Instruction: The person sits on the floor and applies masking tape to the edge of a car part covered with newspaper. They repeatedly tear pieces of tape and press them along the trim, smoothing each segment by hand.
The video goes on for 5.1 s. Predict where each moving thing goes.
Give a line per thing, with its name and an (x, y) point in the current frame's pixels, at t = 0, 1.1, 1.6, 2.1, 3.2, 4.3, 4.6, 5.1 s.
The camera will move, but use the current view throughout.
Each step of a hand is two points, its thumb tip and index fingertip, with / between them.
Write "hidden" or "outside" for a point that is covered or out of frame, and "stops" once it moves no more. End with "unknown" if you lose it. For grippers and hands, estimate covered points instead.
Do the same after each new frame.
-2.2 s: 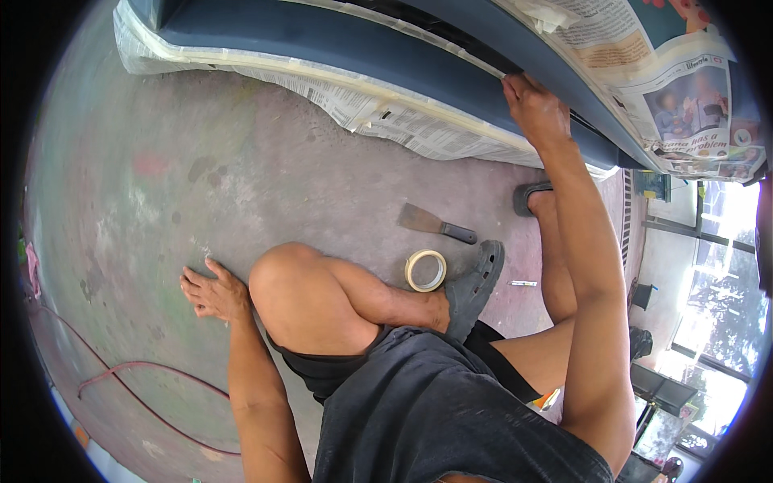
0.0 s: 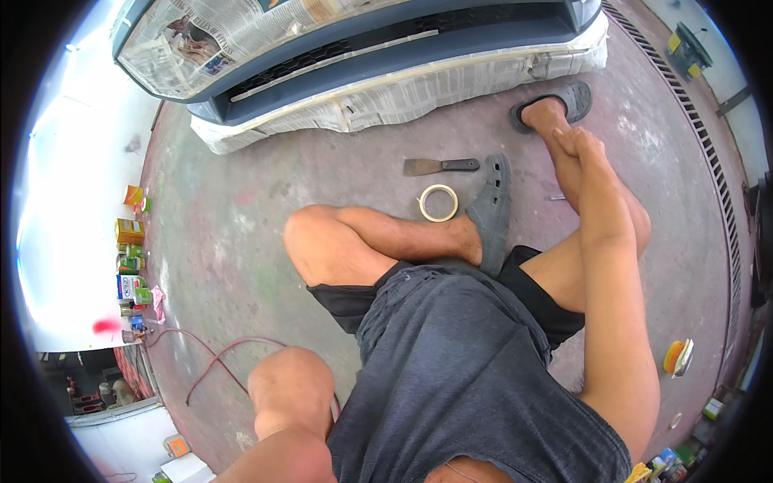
masking tape roll: (438, 203) (438, 203) (438, 203) (438, 203) (421, 218) (441, 44) (452, 36) (479, 60)
right hand: (535, 140)/(556, 143) (553, 150)/(571, 153) (558, 163)/(573, 166) (565, 167)/(579, 170) (548, 138)/(569, 140) (456, 75)/(450, 65) (461, 71)/(456, 60) (471, 86)/(463, 66)

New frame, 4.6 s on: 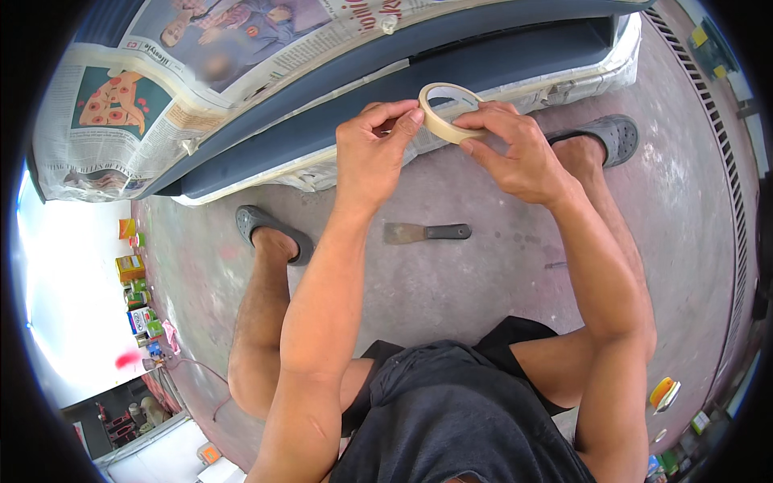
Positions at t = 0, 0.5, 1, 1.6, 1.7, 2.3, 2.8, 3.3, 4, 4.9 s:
masking tape roll: (452, 112) (495, 145) (482, 160) (472, 174) (470, 178) (481, 233) (496, 211) (493, 234) stops
strip of masking tape: hidden (450, 143) (425, 148) (418, 177) (415, 179) (414, 198) (384, 165) (412, 152) (437, 160) (446, 144)
left hand: (421, 114)/(419, 106) (427, 131)/(421, 137) (434, 145)/(409, 138) (442, 169)/(406, 172) (443, 172)/(406, 176) (431, 193)/(400, 188) (392, 165)/(361, 162) (412, 164)/(390, 153) (437, 172)/(419, 165) (430, 152)/(423, 142)
right hand: (467, 144)/(460, 122) (480, 158)/(471, 119) (475, 173)/(456, 109) (462, 183)/(448, 118) (461, 184)/(447, 132) (444, 203)/(444, 208) (469, 222)/(463, 208) (460, 152)/(455, 136) (463, 160)/(467, 157) (479, 145)/(483, 140)

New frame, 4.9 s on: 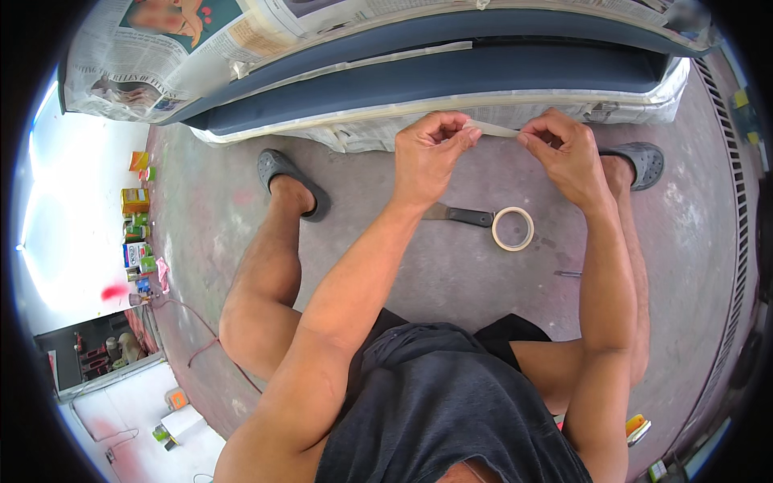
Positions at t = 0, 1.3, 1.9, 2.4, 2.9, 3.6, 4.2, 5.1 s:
strip of masking tape: (493, 129) (490, 55) (493, 54) (491, 55) hidden hidden hidden hidden
left hand: (477, 133)/(471, 122) (463, 64)/(467, 57) (465, 61)/(465, 56) (467, 61)/(466, 56) (469, 60)/(467, 55) (474, 62)/(469, 48) (470, 61)/(471, 51) (470, 54)/(461, 50)
right hand: (524, 137)/(528, 134) (521, 58)/(518, 54) (523, 58)/(522, 57) (525, 62)/(518, 53) (526, 63)/(519, 52) (526, 61)/(520, 51) (526, 57)/(520, 48) (535, 48)/(534, 41)

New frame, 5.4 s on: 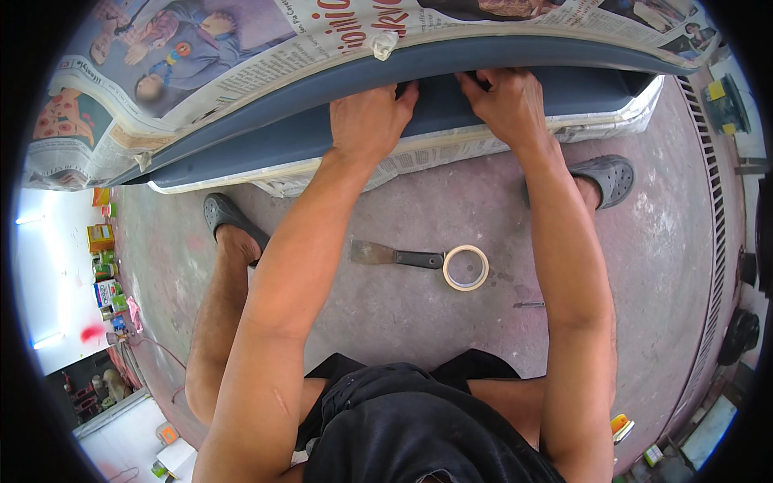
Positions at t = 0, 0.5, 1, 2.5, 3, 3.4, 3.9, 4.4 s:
left hand: (413, 84)/(399, 73) (408, 71)/(400, 63) (350, 148)/(341, 141) (242, 265)/(215, 250) (241, 266)/(215, 250) (242, 266)/(217, 251) (242, 264)/(217, 247) (244, 281)/(217, 247)
right hand: (464, 77)/(466, 66) (464, 63)/(476, 57) (472, 99)/(450, 80) (417, 106)/(400, 81) (444, 102)/(432, 71) (489, 101)/(477, 63) (541, 180)/(542, 150) (452, 232)/(457, 223)

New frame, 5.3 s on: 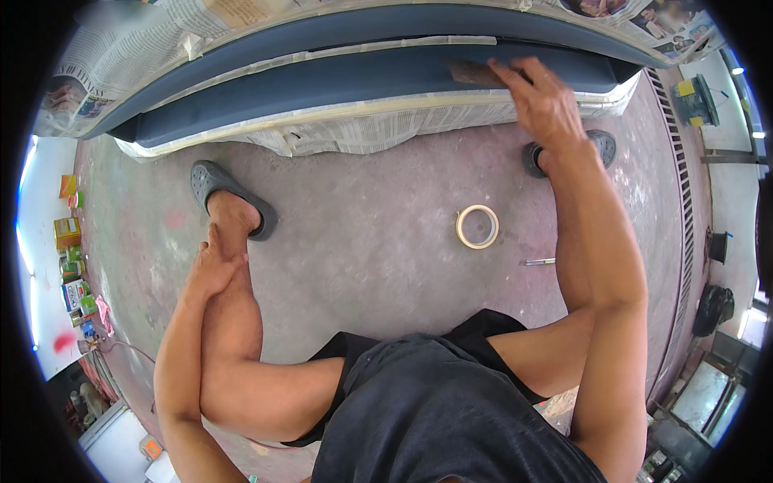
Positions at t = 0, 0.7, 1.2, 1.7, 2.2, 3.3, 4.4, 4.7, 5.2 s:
black-handled putty knife: (495, 76) (492, 56) (505, 55) (503, 57) (521, 59) (551, 177) (551, 191) stops
left hand: (241, 258)/(207, 222) (240, 259)/(205, 222) (239, 259)/(206, 222) (237, 258)/(204, 222) (237, 258)/(205, 222) (366, 115)/(368, 98) (458, 42)/(464, 28) (470, 40)/(470, 29) (459, 45)/(467, 29)
right hand: (520, 84)/(492, 60) (514, 66)/(487, 47) (528, 69)/(500, 51) (522, 67)/(496, 48) (544, 66)/(516, 46) (561, 178)/(553, 160) (553, 193)/(548, 172) stops

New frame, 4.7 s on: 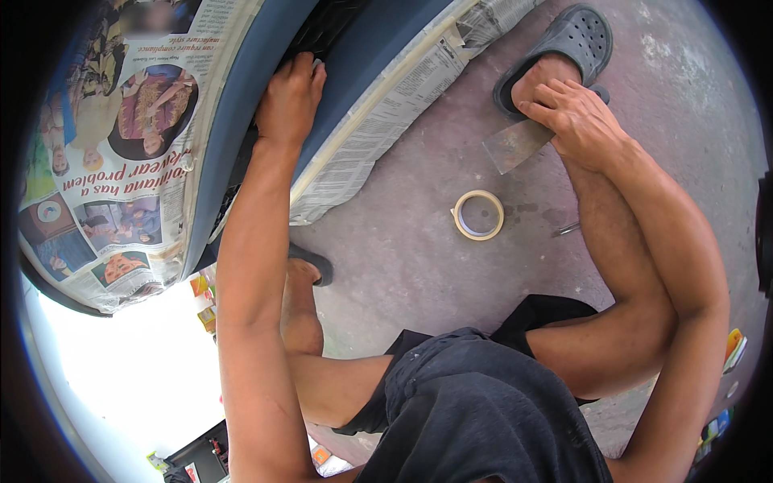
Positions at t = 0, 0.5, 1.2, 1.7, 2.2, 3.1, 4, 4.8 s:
left hand: (322, 67)/(310, 62) (313, 87)/(309, 65) (315, 94)/(317, 63) (302, 119)/(301, 91) (309, 108)/(317, 74) (295, 121)/(305, 89) (290, 137)/(296, 102) (280, 171)/(281, 139)

